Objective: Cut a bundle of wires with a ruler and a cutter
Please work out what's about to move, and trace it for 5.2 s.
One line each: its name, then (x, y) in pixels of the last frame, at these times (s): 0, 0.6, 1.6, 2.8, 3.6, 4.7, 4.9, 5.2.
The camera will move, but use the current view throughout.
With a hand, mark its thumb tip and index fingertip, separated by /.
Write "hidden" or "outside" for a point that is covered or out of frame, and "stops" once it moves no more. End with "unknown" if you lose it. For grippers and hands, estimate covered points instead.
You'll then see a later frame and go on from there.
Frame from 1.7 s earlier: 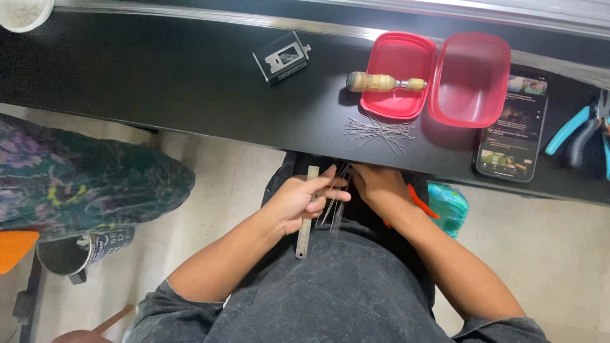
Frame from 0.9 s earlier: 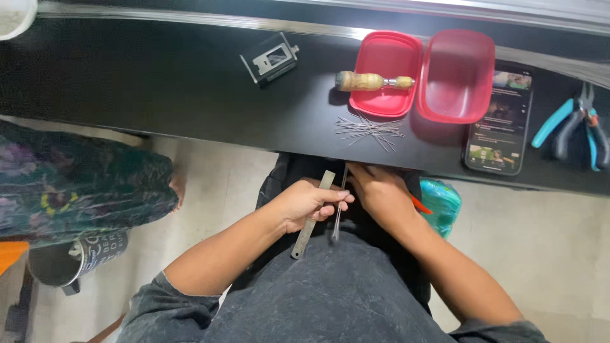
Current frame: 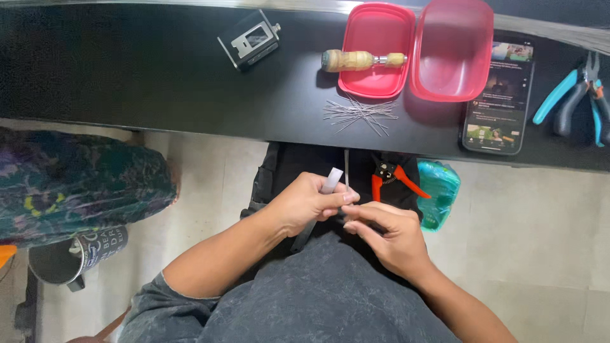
steel ruler: (317, 210) (319, 209) (313, 213) (301, 224) (307, 227) (285, 245) (289, 244) (293, 243)
orange-handled wire cutter: (391, 179) (391, 179) (391, 179) (391, 179) (391, 179) (388, 191) (375, 228) (348, 225)
bundle of long thin wires: (347, 183) (347, 182) (346, 183) (347, 187) (337, 175) (330, 178) (334, 177) (338, 177)
left hand: (354, 196)/(355, 197) (356, 203)/(356, 202) (350, 208)/(352, 202) (338, 212)/(342, 211) (329, 190)/(341, 195) (310, 210)/(321, 216) (315, 209)/(324, 221) (320, 211)/(331, 223)
right hand: (348, 227)/(343, 210) (351, 226)/(358, 213) (344, 222)/(357, 205) (342, 179)/(354, 149) (327, 177)/(350, 153) (383, 205)/(391, 171) (379, 232)/(363, 206) (359, 236)/(334, 223)

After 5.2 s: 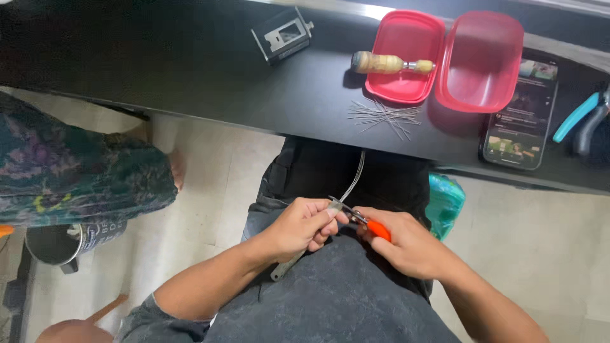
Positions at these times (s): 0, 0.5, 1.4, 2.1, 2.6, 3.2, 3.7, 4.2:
steel ruler: (305, 241) (306, 244) (360, 123) (291, 213) (321, 213) (330, 209) stops
orange-handled wire cutter: (370, 225) (370, 230) (425, 202) (422, 193) stops
bundle of long thin wires: (354, 180) (361, 182) (363, 186) (356, 184) (348, 191) (363, 181) stops
left hand: (335, 211)/(345, 224) (340, 217)/(348, 228) (407, 130)/(414, 122) (316, 181)/(329, 187) (363, 183)/(362, 190) (369, 193)/(366, 194) (374, 195)/(367, 196) (368, 202)/(366, 202)
right hand: (374, 239)/(349, 224) (365, 243)/(349, 232) (396, 202)/(417, 185) (363, 168)/(353, 151) (360, 172)/(346, 158) (361, 220)/(352, 211) (362, 225)/(357, 213) (364, 222)/(363, 207)

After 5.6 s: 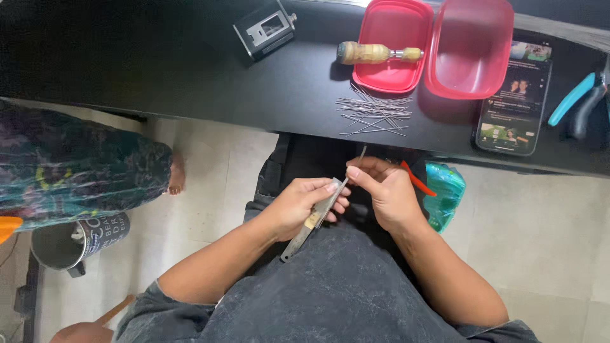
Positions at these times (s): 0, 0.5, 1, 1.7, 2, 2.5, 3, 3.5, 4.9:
steel ruler: (313, 220) (320, 216) (307, 227) (300, 233) (300, 232) (301, 225) (350, 114) (288, 208) (325, 201)
orange-handled wire cutter: (408, 175) (408, 175) (408, 175) (368, 219) (358, 211) (387, 229) (406, 187) (410, 177) (410, 177)
left hand: (336, 185)/(347, 191) (346, 183)/(356, 195) (334, 192)/(343, 206) (327, 199)/(334, 213) (329, 199)/(335, 211) (331, 203)/(337, 223) (398, 121)/(410, 106) (318, 171)/(332, 178) (363, 188)/(360, 193)
right hand: (349, 171)/(350, 163) (350, 168)/(351, 160) (360, 183)/(368, 172) (378, 234)/(351, 208) (361, 229)/(337, 207) (379, 240)/(363, 217) (386, 197)/(407, 183) (357, 160)/(347, 145) (357, 211)/(357, 198)

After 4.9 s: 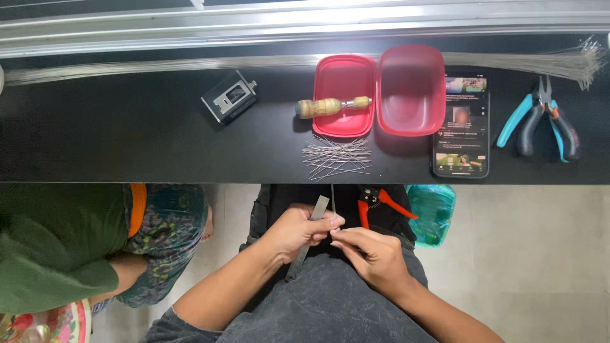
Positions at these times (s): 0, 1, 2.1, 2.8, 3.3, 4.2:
steel ruler: (307, 238) (297, 249) (292, 257) (285, 270) (283, 273) hidden
orange-handled wire cutter: (378, 203) (378, 203) (378, 203) (358, 256) (337, 252) (411, 288)
bundle of long thin wires: (334, 209) (324, 208) (319, 202) (322, 207) (325, 209) (320, 218)
left hand: (340, 221)/(340, 226) (317, 210)/(327, 216) (312, 221)/(322, 234) (310, 236)/(319, 252) (311, 239)/(321, 248) (301, 235)/(313, 239)
right hand: (335, 246)/(333, 234) (321, 198)/(325, 194) (334, 214)/(339, 201) (370, 265)/(340, 242) (344, 264)/(318, 243) (407, 300)/(380, 270)

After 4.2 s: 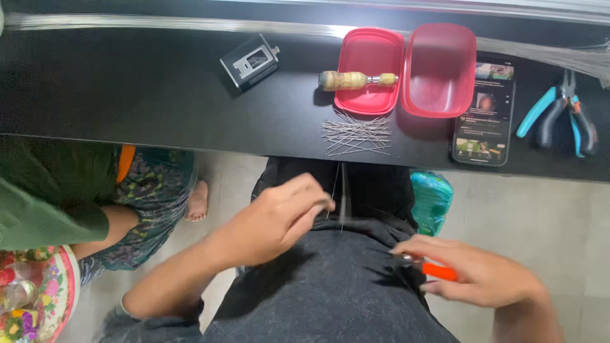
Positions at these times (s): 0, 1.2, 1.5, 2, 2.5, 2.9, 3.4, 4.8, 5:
steel ruler: hidden (309, 212) (308, 214) (314, 217) (316, 219) (315, 220) (315, 222) (297, 226) (297, 222)
orange-handled wire cutter: (429, 268) (397, 192) stops
bundle of long thin wires: (341, 192) (341, 197) (337, 202) (350, 193) (352, 194) (348, 190) (346, 191) (331, 200) (331, 197)
left hand: (322, 208)/(332, 214) (343, 180)/(344, 189) (345, 189)/(342, 193) (346, 199)/(349, 201) (351, 198)/(349, 204) (352, 199)/(343, 209) (350, 203)/(346, 209) (332, 218)/(332, 215) (328, 200)/(330, 201)
right hand: (418, 282)/(390, 252) (349, 182)/(332, 170) (347, 183)/(330, 176) (350, 233)/(349, 207) (345, 237)/(347, 215) (340, 232)/(342, 215) (345, 228)/(345, 216) (331, 175)/(331, 169) (333, 171)/(336, 170)

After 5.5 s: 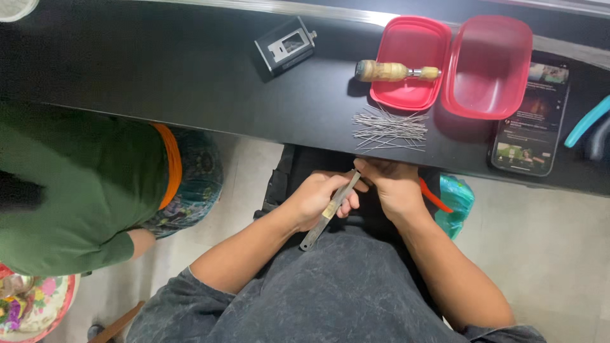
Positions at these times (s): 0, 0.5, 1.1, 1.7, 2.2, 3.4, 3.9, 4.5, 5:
steel ruler: (331, 210) (332, 211) (313, 215) (303, 238) (310, 232) (378, 128) (313, 207) (336, 209) (333, 209)
orange-handled wire cutter: (422, 192) (422, 192) (422, 192) (411, 210) (375, 214) (410, 191) (413, 195) (415, 185) (415, 185)
bundle of long thin wires: (354, 178) (354, 176) (334, 167) (344, 180) (351, 174) (373, 189) (373, 189) (370, 181) (367, 179)
left hand: (351, 175)/(361, 188) (356, 175)/(364, 185) (337, 176)/(345, 186) (329, 206)/(336, 218) (336, 202)/(345, 211) (425, 139)/(444, 118) (346, 173)/(351, 190) (371, 184)/(369, 186) (367, 190)/(365, 191)
right hand: (352, 155)/(360, 164) (352, 151)/(356, 160) (358, 184)/(375, 172) (413, 225)/(407, 187) (381, 236)/(353, 215) (394, 209)/(419, 174) (406, 203)/(401, 182) (375, 211)/(365, 194) (371, 208)/(364, 197)

